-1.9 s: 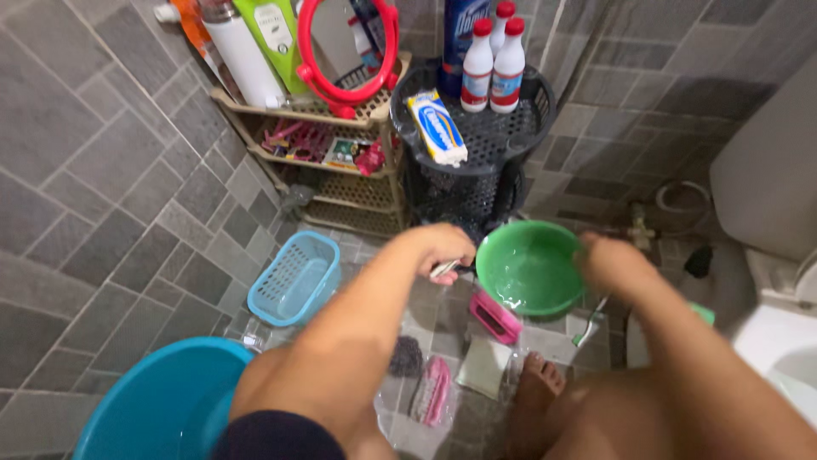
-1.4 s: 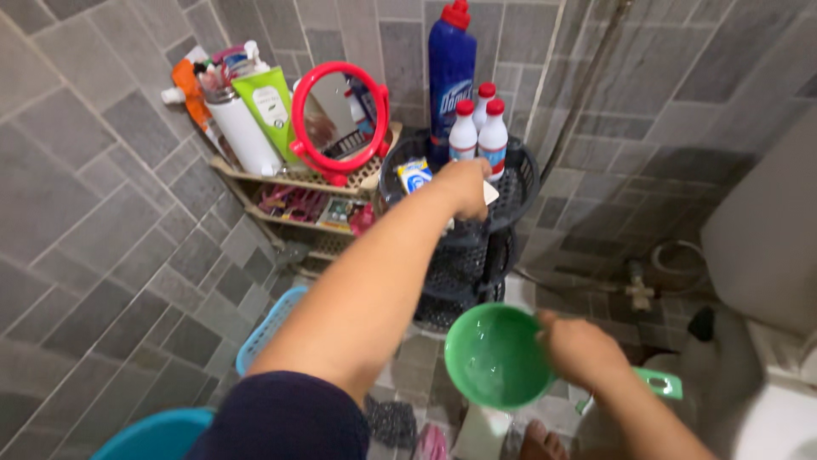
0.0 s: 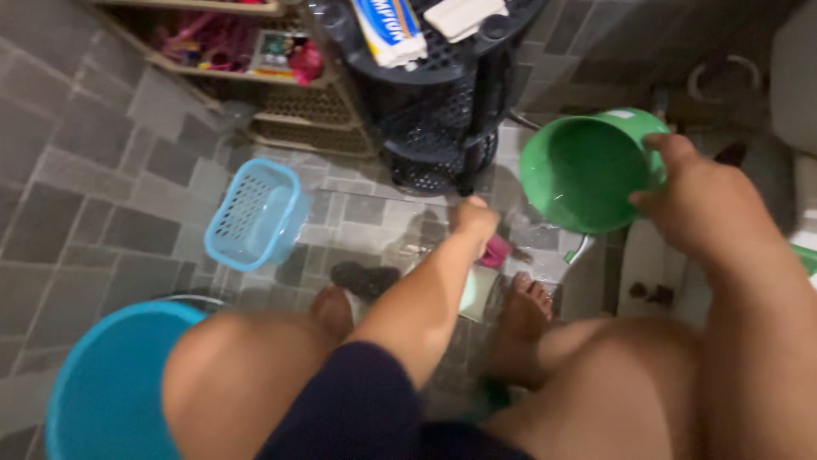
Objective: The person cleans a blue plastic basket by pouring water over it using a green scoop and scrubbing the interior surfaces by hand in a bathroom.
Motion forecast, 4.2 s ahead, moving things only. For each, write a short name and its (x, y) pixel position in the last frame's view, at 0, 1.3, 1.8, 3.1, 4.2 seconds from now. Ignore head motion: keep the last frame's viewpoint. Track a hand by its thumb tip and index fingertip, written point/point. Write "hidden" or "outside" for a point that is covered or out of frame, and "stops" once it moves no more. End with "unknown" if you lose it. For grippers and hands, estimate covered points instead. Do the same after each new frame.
green water scoop: (592, 172) (589, 157) (591, 184) (577, 159) (594, 142)
bright pink brush with handle: (493, 250) (444, 224) (441, 236) (426, 206) (466, 100)
left hand: (493, 208)/(489, 208) (441, 234)/(438, 233) (443, 259)/(442, 253) (432, 173)/(432, 182) (462, 121)/(451, 88)
right hand: (636, 201)/(661, 139) (626, 204)/(670, 142) (634, 223)/(662, 176) (621, 205)/(634, 159) (643, 184)/(662, 137)

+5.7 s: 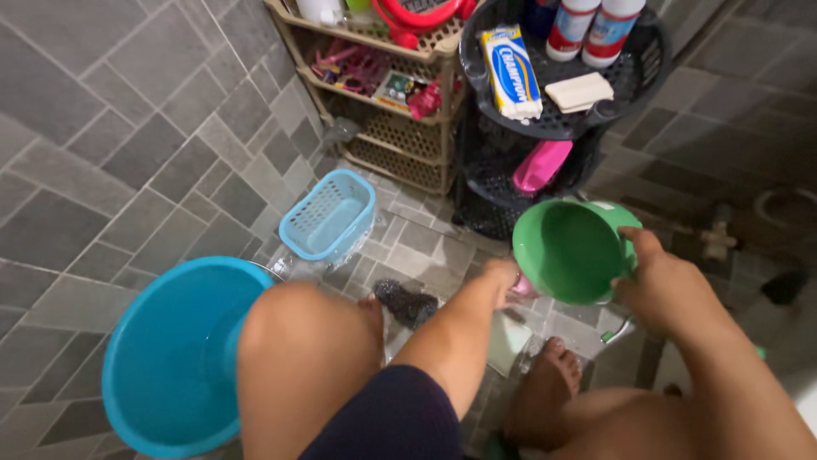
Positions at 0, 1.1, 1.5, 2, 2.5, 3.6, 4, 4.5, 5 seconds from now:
green water scoop: (574, 252) (590, 224) (627, 219) (658, 216) (681, 225) (517, 236) (397, 220) (394, 199) (401, 222)
light pink scrub brush: (522, 286) (484, 252) (455, 217) (518, 166) hidden (518, 140) (518, 140) hidden hidden
left hand: (523, 267)/(523, 272) (489, 250)/(486, 247) (455, 203)/(438, 202) (505, 151)/(509, 139) (507, 144)/(506, 143) (531, 265)/(554, 294) (413, 247)/(425, 249) (387, 231)/(398, 241) (394, 248)/(399, 260)
right hand: (621, 285)/(633, 229) (628, 266)/(644, 224) (661, 265)/(686, 228) (695, 265)/(721, 232) (722, 273)/(751, 245) (558, 265)/(563, 272) (494, 303)/(500, 310) (493, 268)/(510, 244) (478, 293)/(476, 273)

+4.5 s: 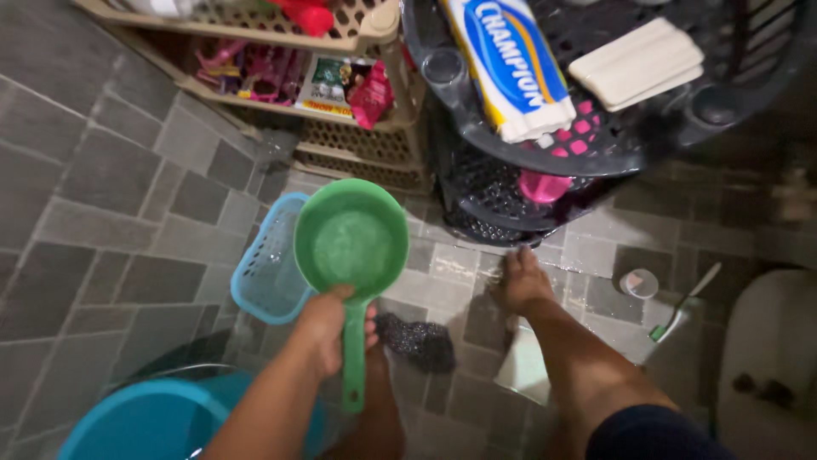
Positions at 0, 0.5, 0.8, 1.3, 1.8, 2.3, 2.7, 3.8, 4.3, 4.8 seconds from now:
green water scoop: (351, 241) (367, 266) (370, 266) (388, 272) (402, 274) (421, 286) (427, 291) (458, 309) stops
green and white toothbrush: (686, 302) (686, 302) (686, 302) (686, 302) (686, 302) (686, 302) (686, 302) (686, 302) (686, 302) (654, 292)
left hand: (348, 288)/(366, 299) (363, 305)/(373, 319) (363, 310)/(376, 326) (376, 315)/(385, 335) (388, 318)/(397, 335) (402, 324)/(404, 337) (404, 328)/(405, 343) (431, 343)/(428, 356) (425, 345)/(421, 356) (424, 344)/(421, 356)
right hand: (494, 288)/(511, 254) (480, 322)/(473, 296) (500, 282)/(506, 256) (489, 302)/(492, 263) (509, 257)/(506, 251) (539, 273)/(541, 277) (507, 265)/(507, 262) (627, 300)/(633, 295) (624, 331)/(637, 342) (641, 316)/(656, 322)

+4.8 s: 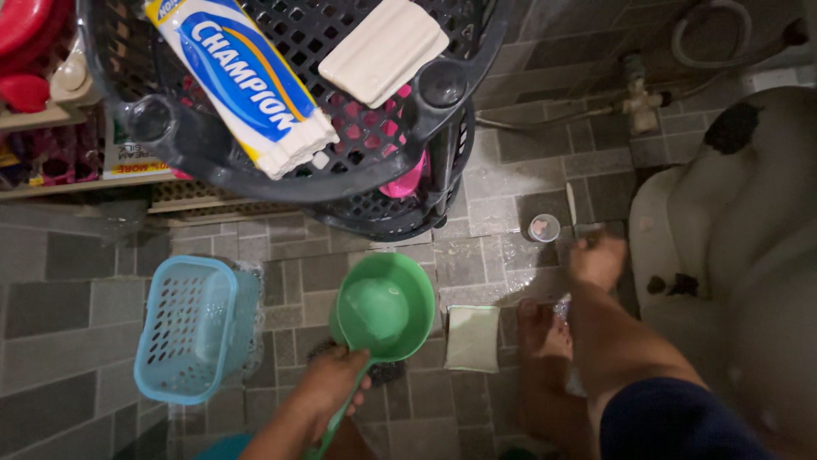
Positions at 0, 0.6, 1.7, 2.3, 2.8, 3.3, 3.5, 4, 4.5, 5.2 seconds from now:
green water scoop: (384, 308) (419, 312) (420, 299) (423, 302) (419, 299) (408, 300) (404, 299) (373, 296) (297, 294) (308, 304)
dark steel wool scourer: (383, 371) (383, 371) (383, 371) (383, 371) (383, 371) (383, 371) (383, 371) (383, 371) (383, 371) (345, 350)
green and white toothbrush: (573, 217) (587, 215) (587, 215) (580, 183) (548, 207) (562, 193) (583, 195) (607, 219) stops
small clear plastic cup: (544, 229) (544, 229) (544, 229) (544, 229) (544, 223) (576, 225) (588, 225) (618, 226) stops
left hand: (364, 354)/(368, 365) (394, 356)/(390, 364) (396, 344)/(398, 354) (400, 349)/(403, 361) (399, 347)/(401, 359) (387, 347)/(389, 358) (386, 344)/(388, 356) (359, 336)/(361, 345) (299, 332)/(301, 339) (305, 376)/(297, 362)
right hand: (581, 240)/(596, 240) (632, 210)/(641, 210) (586, 244)/(575, 244) (564, 225)/(570, 221) (531, 239)/(567, 230) (559, 216)/(578, 207) (577, 215)/(599, 207) (499, 266)/(530, 232) (444, 314)/(443, 299) (383, 285)/(384, 288)

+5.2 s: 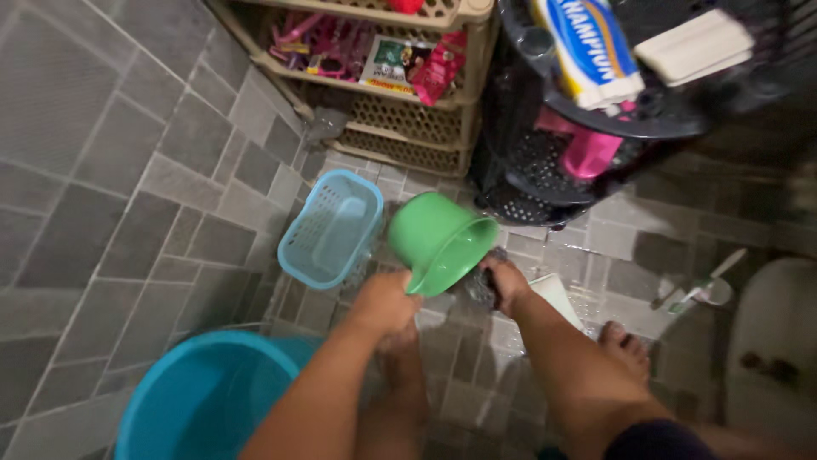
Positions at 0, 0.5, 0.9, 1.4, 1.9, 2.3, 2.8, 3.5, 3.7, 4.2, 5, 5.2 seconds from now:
green water scoop: (440, 243) (498, 278) (469, 266) (261, 319) (218, 352) (218, 379) (199, 402) (286, 376) (286, 366) (177, 412) (511, 286) (509, 284)
dark steel wool scourer: (483, 281) (514, 356) (517, 382) (561, 169) (536, 121) hidden hidden hidden hidden (539, 133) stops
pale green sponge pad: (557, 299) (557, 299) (557, 299) (557, 299) (557, 299) (557, 299) (557, 299) (557, 299) (557, 299) (557, 299) (560, 284) (562, 274)
left hand: (420, 297)/(411, 285) (446, 354)/(448, 346) (409, 358)/(414, 347) (259, 390)/(241, 415) (376, 377)/(371, 390) (286, 393)/(290, 394) (238, 445)/(228, 433) (327, 374)/(324, 382) (319, 372)/(317, 385) outside (473, 332)/(462, 316) (476, 330)/(465, 315)
right hand: (482, 260)/(479, 263) (503, 254)/(491, 259) (492, 296)/(502, 244) (539, 173)/(575, 115) (526, 124)/(555, 96) (523, 186)/(513, 156) (354, 318)/(320, 298) (395, 323)/(373, 299) (411, 325)/(393, 302) (444, 339)/(434, 316) (552, 319)/(562, 278) (539, 330)/(559, 286)

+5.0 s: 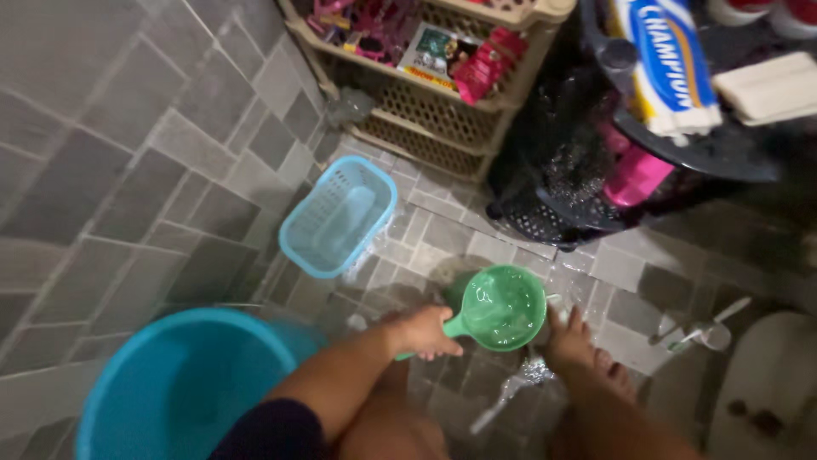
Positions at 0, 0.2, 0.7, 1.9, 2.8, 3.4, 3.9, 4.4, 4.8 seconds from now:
green water scoop: (503, 308) (485, 287) hidden hidden hidden hidden hidden hidden hidden
light blue plastic basket: (338, 217) (338, 217) (338, 217) (457, 330) (600, 360) (479, 340) (508, 286) (494, 282) (410, 224)
pale green sponge pad: (550, 310) (556, 303) (588, 284) (494, 213) (744, 282) (575, 303) (616, 272) (618, 269) (556, 316)
left hand: (458, 352)/(447, 333) (462, 351)/(451, 332) (373, 239)/(339, 213) (459, 281)/(452, 272) (527, 302)/(529, 296) (503, 238)/(494, 262) (378, 198)/(425, 211) (415, 236)/(442, 237) (335, 193)/(354, 189)
right hand: (534, 344)/(549, 303) (520, 355)/(546, 312) (575, 305)/(593, 280) (503, 229)/(485, 204) (758, 303)/(716, 264) (565, 362)/(604, 342) (653, 336)/(619, 288) (579, 336)/(637, 288) (566, 343)/(571, 318)

